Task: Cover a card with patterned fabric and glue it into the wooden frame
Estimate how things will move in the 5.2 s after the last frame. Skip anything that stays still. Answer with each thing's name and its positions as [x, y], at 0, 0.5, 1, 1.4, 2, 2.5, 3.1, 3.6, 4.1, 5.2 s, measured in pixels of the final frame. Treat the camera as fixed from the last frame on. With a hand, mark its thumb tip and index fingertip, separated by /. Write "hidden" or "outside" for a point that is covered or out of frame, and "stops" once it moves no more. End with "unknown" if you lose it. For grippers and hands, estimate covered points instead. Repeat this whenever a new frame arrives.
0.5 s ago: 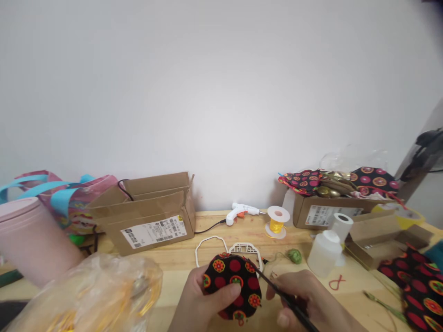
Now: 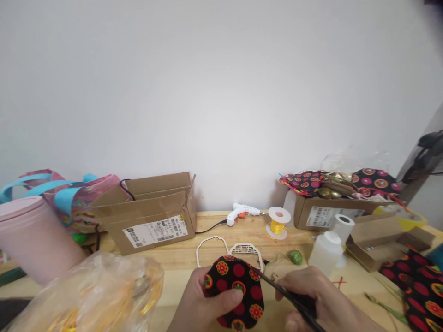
round card covered in black patterned fabric: [234, 292] [232, 291] [231, 293] [230, 291] [233, 294] [240, 300] [240, 296] [253, 302] [238, 289] [238, 289]
black scissors: [289, 297] [289, 294] [290, 294] [288, 293] [289, 300] [290, 305] [284, 296] [287, 291] [285, 279] [287, 289]
left hand: [244, 290]/[247, 283] [242, 290]/[246, 281] [244, 293]/[246, 284] [242, 292]/[246, 282] [246, 298]/[250, 283] [249, 306]/[259, 290] [250, 299]/[256, 288] [266, 315]/[264, 285] [247, 290]/[240, 271] [241, 286]/[248, 269]
right hand: [282, 318]/[277, 298] [282, 321]/[282, 305] [284, 317]/[296, 317] [299, 325]/[284, 291] [289, 329]/[279, 299] [285, 325]/[279, 306] [273, 317]/[276, 316] [268, 295]/[258, 301] outside/[265, 285] [284, 301]/[276, 291]

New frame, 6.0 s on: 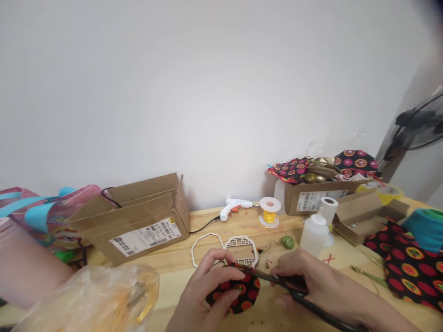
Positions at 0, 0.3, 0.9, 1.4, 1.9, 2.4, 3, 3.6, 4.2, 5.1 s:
black scissors: [285, 284] [292, 291] [287, 288] [286, 288] [283, 289] [281, 290] [284, 275] [278, 287] [279, 289] [276, 283]
left hand: [233, 286]/[245, 280] [234, 290]/[248, 284] [235, 295]/[253, 290] [236, 298]/[256, 307] [237, 293]/[228, 262] [238, 300]/[233, 265] [237, 294]/[234, 277] [237, 292]/[235, 285] [241, 295]/[238, 288] [239, 295]/[239, 286]
right hand: [282, 299]/[277, 288] [280, 305]/[276, 293] [281, 307]/[280, 294] [286, 301]/[290, 302] unknown

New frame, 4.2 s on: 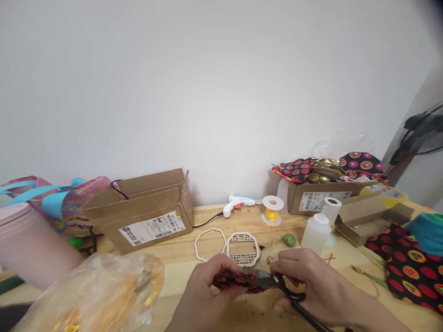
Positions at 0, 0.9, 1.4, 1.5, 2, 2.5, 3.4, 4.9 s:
round card covered in black patterned fabric: [239, 281] [239, 279] [236, 276] [236, 276] [240, 282] [243, 286] [235, 281] [221, 277]
black scissors: [280, 282] [278, 276] [283, 275] [281, 277] [278, 284] [280, 284] [280, 282] [280, 269]
left hand: [243, 285]/[241, 278] [241, 286]/[242, 277] [238, 280]/[237, 273] [239, 282]/[239, 274] [247, 289]/[250, 284] [246, 293]/[255, 287] [241, 285]/[253, 280] [223, 275]/[217, 261]
right hand: [273, 309]/[278, 286] [280, 322]/[272, 271] [277, 312]/[274, 274] [277, 317]/[273, 277] [273, 324]/[275, 288] [273, 305]/[283, 288] [274, 306]/[275, 284] [278, 290]/[267, 262]

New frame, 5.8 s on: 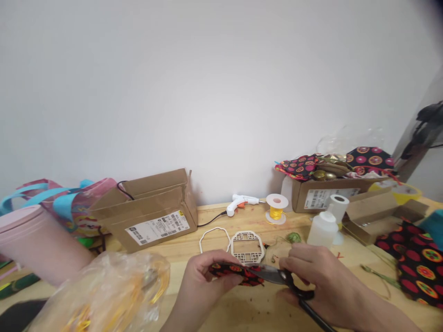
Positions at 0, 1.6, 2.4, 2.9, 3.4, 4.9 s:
round card covered in black patterned fabric: [236, 273] [262, 295] [234, 264] stops
black scissors: [287, 279] [288, 270] [293, 254] [288, 243] [286, 262] [288, 251]
left hand: [243, 277]/[240, 266] [244, 257]/[270, 272] [236, 254]/[235, 249] [238, 257]/[236, 251] [235, 256]/[234, 249] [232, 252]/[234, 245]
right hand: [280, 287]/[286, 282] [268, 280]/[271, 270] [284, 255]/[273, 254] [293, 240]/[272, 237] [273, 264]/[273, 257] [287, 258]/[284, 257]

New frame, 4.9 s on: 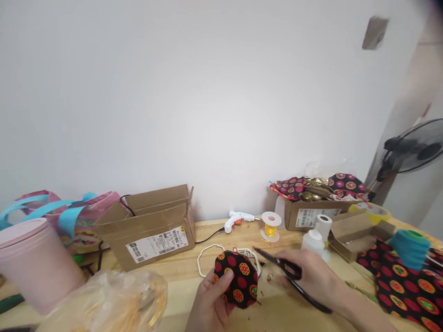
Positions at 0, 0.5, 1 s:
round card covered in black patterned fabric: [236, 279] [245, 292] hidden
black scissors: [284, 267] [344, 320] outside
left hand: [236, 267]/[236, 260] [246, 280]/[245, 272] [292, 329]/[284, 309]
right hand: [283, 273]/[281, 273] outside/[331, 309] outside/[331, 325]

